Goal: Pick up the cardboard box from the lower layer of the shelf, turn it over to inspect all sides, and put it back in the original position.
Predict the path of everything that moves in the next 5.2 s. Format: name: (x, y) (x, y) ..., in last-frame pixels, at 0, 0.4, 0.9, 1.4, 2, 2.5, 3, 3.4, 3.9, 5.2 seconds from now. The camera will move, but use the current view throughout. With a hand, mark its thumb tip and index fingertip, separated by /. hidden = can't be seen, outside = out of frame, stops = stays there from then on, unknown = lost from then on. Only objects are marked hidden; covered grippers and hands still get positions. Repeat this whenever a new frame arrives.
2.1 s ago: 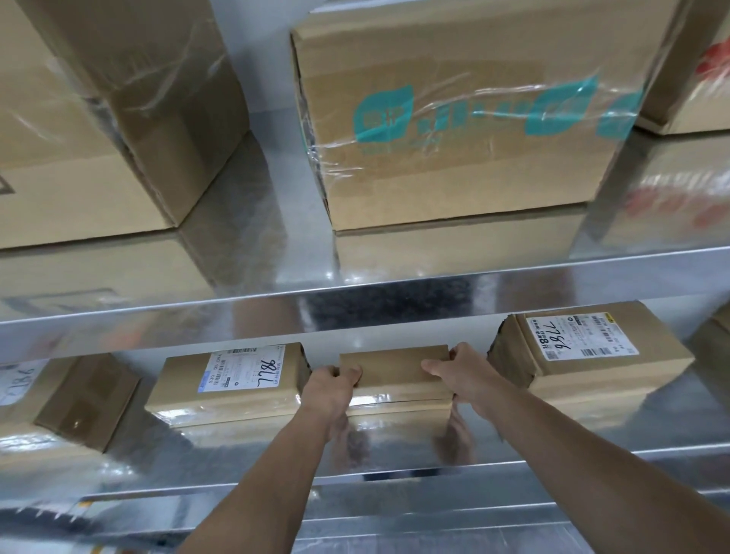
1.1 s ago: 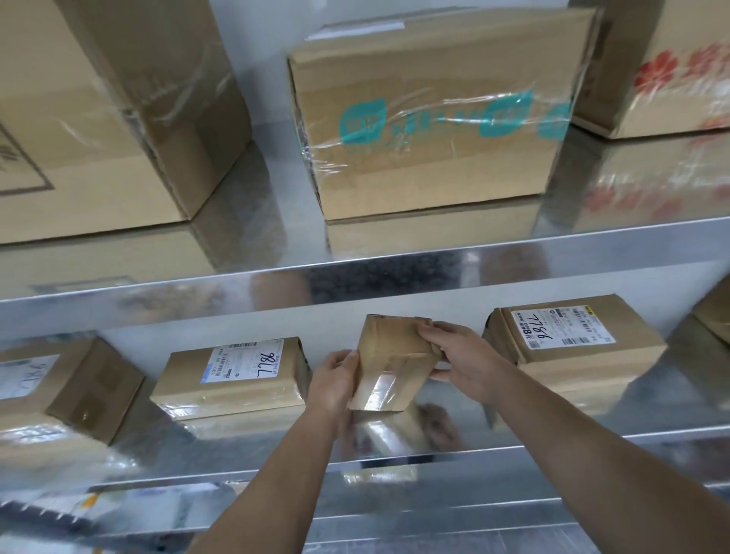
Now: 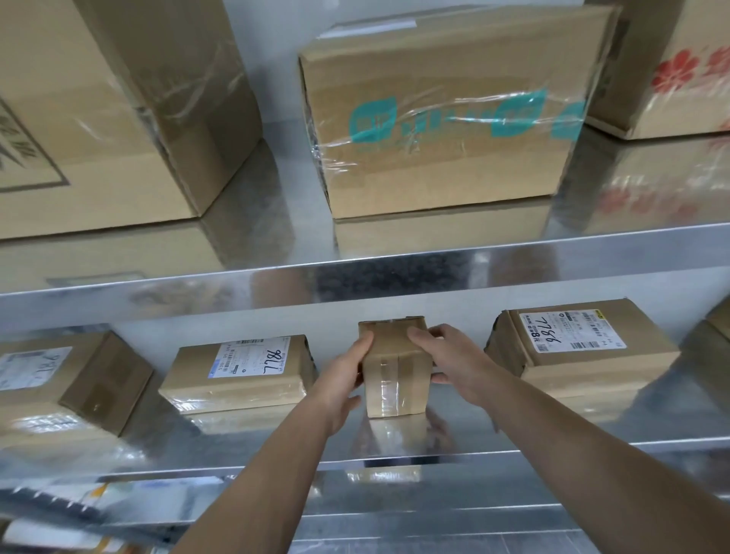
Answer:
left hand: (372, 332)/(385, 351) (360, 372)/(374, 387) (342, 365)/(355, 380) (341, 359)/(342, 368) (329, 349)/(358, 362) (338, 357)/(368, 375) (345, 357)/(373, 375) (343, 349)/(361, 364) (358, 331)/(357, 324) (498, 319)/(487, 320)
right hand: (404, 324)/(416, 333) (416, 328)/(414, 339) (441, 331)/(425, 333) (444, 328)/(440, 338) (443, 340)/(419, 354) (448, 346)/(422, 360) (447, 345)/(421, 361) (444, 344)/(423, 363) (438, 330)/(422, 349) (592, 278)/(570, 294)

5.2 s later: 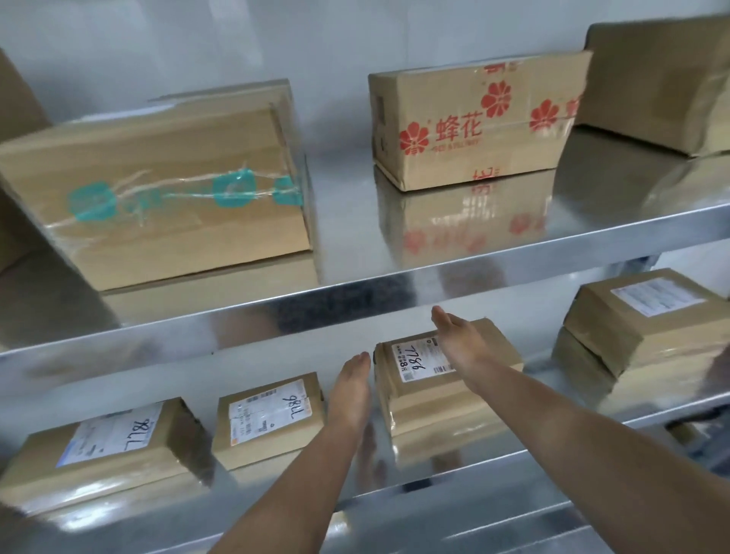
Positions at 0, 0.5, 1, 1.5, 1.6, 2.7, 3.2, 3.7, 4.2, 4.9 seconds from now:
cardboard box marked DS-5B with yellow-cornered label: (443, 372) (452, 371) (436, 370) (446, 372) (451, 371) (459, 360) (453, 360) (457, 350) (460, 353) (463, 353)
left hand: (363, 355)/(363, 356) (378, 357)/(407, 367) (367, 358)/(399, 368) (378, 353)/(390, 364) (380, 357)/(399, 365) (382, 349)/(411, 355) (382, 346)/(401, 355) (370, 352)/(397, 357) (372, 351)/(400, 359) (376, 351)/(401, 353)
right hand: (437, 306)/(430, 321) (512, 323)/(502, 343) (491, 335)/(488, 347) (498, 326)/(484, 346) (504, 331)/(488, 345) (511, 314)/(486, 336) (504, 315)/(481, 335) (516, 311)/(500, 329) (521, 304)/(497, 322) (522, 305)/(495, 329)

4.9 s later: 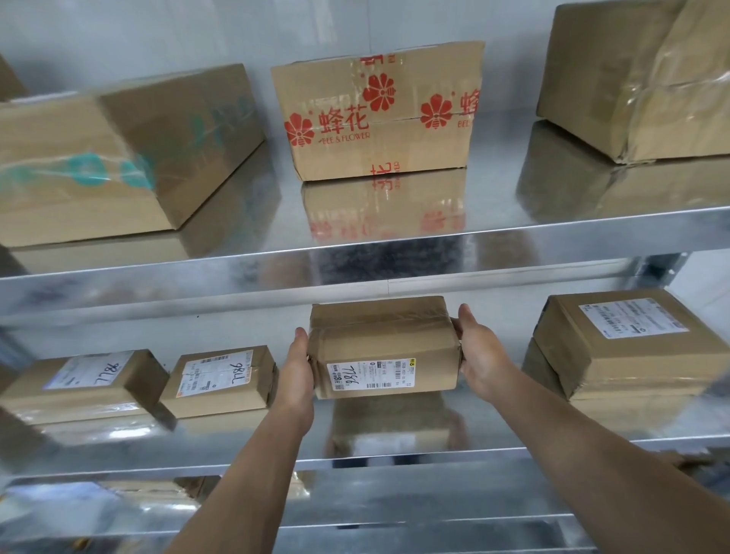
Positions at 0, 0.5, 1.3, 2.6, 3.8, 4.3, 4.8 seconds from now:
cardboard box marked DS-5B with yellow-cornered label: (383, 347) (384, 344) (379, 331) (383, 339) (397, 352) (393, 350) (384, 337)
left hand: (298, 332)/(324, 338) (297, 330)/(322, 336) (289, 321)/(315, 326) (298, 341)/(307, 323) (352, 345)/(361, 335) (347, 343)/(356, 333) (342, 337)/(359, 331)
right hand: (461, 308)/(431, 329) (462, 304)/(432, 327) (467, 290)/(440, 317) (451, 336)/(439, 337) (430, 372)/(410, 359) (426, 362)/(408, 353) (420, 341)/(408, 347)

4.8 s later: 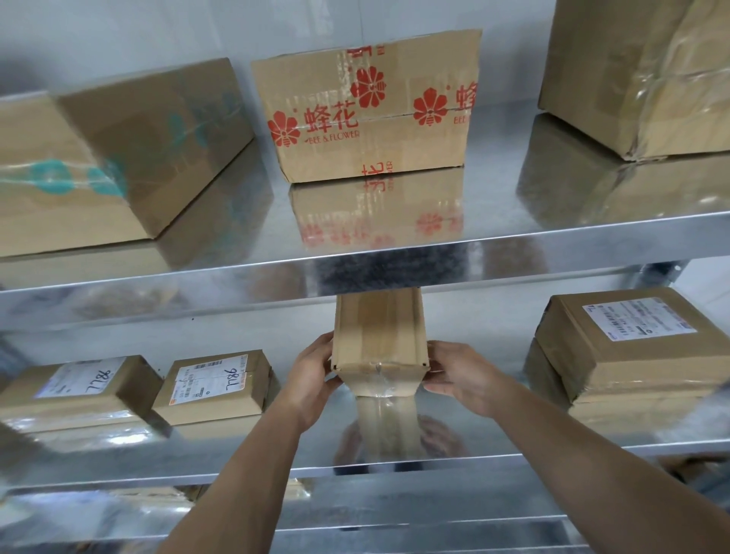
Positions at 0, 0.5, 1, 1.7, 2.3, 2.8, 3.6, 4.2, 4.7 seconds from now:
cardboard box marked DS-5B with yellow-cornered label: (381, 342) (385, 367) (383, 374) (383, 372) (377, 367) (380, 360) (391, 357) (385, 351) (388, 368)
left hand: (337, 343)/(355, 336) (338, 327)/(357, 325) (342, 360)/(352, 344) (343, 348)/(348, 325) (323, 333)/(337, 321) (336, 342)/(342, 321) (341, 359)/(342, 341) (313, 355)/(318, 349) (322, 351)/(320, 350)
right hand: (419, 345)/(406, 351) (421, 331)/(408, 344) (414, 344)/(396, 344) (417, 343)/(398, 345) (428, 321)/(413, 344) (420, 324)/(408, 337) (433, 323)/(420, 330) (456, 346)/(443, 334) (446, 334)/(438, 362)

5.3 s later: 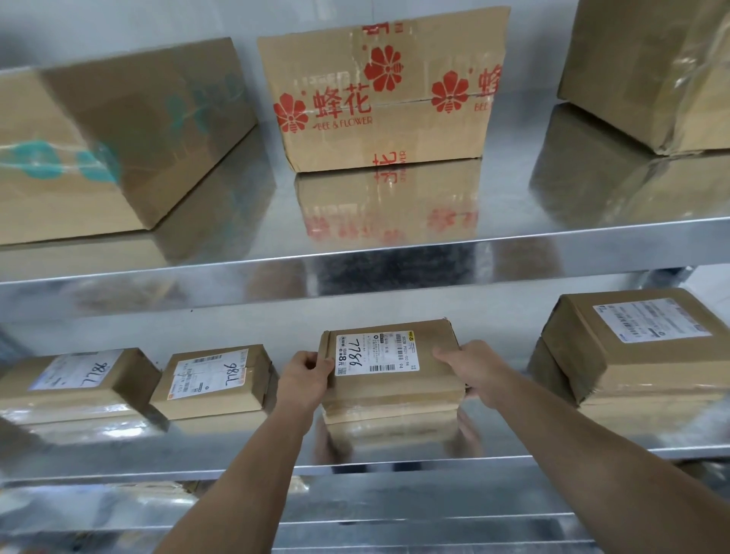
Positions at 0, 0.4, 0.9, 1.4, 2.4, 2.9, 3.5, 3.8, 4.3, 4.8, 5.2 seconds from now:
left hand: (327, 355)/(326, 360) (326, 359)/(325, 361) (328, 355)/(326, 359) (316, 328)/(320, 331) (335, 350)/(332, 358) (338, 356)/(330, 364) (338, 355)/(329, 362) (336, 352)/(332, 358) (314, 330)/(321, 337) (333, 334)/(327, 349) (339, 356)/(336, 363)
right hand: (430, 352)/(438, 367) (429, 352)/(441, 369) (430, 349)/(439, 366) (454, 313)/(445, 342) (428, 344)/(440, 352) (433, 349)/(444, 352) (433, 348)/(445, 353) (441, 338)/(447, 351) (455, 307)/(443, 326) (432, 335)/(439, 342) (436, 347)/(449, 351)

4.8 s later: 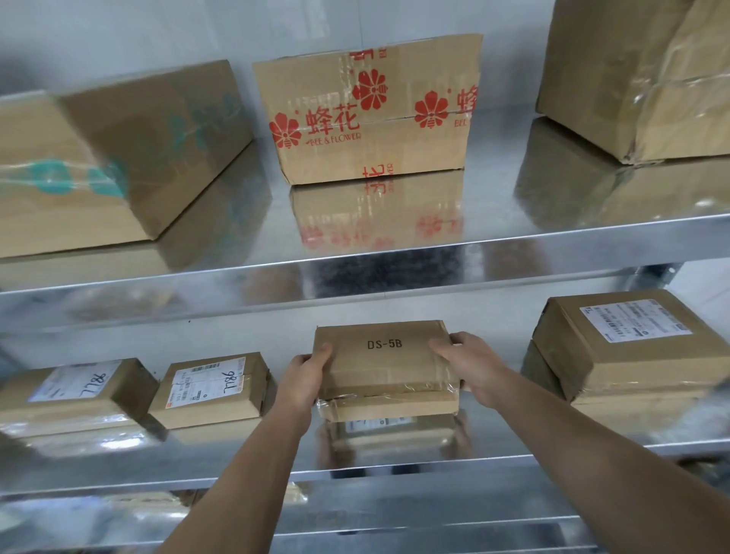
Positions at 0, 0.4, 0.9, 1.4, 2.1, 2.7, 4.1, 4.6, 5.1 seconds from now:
left hand: (329, 340)/(323, 355) (335, 362)/(332, 369) (334, 365)/(333, 369) (334, 360)/(333, 363) (312, 334)/(324, 347) (317, 352)/(328, 355) (333, 352)/(333, 366) (315, 372)/(324, 371) (312, 359)/(328, 361)
right hand: (425, 339)/(432, 345) (430, 350)/(442, 355) (432, 353)/(445, 355) (437, 344)/(444, 351) (454, 309)/(449, 333) (441, 320)/(446, 339) (440, 341)/(446, 348) (446, 347)/(444, 355) (444, 356)/(434, 362)

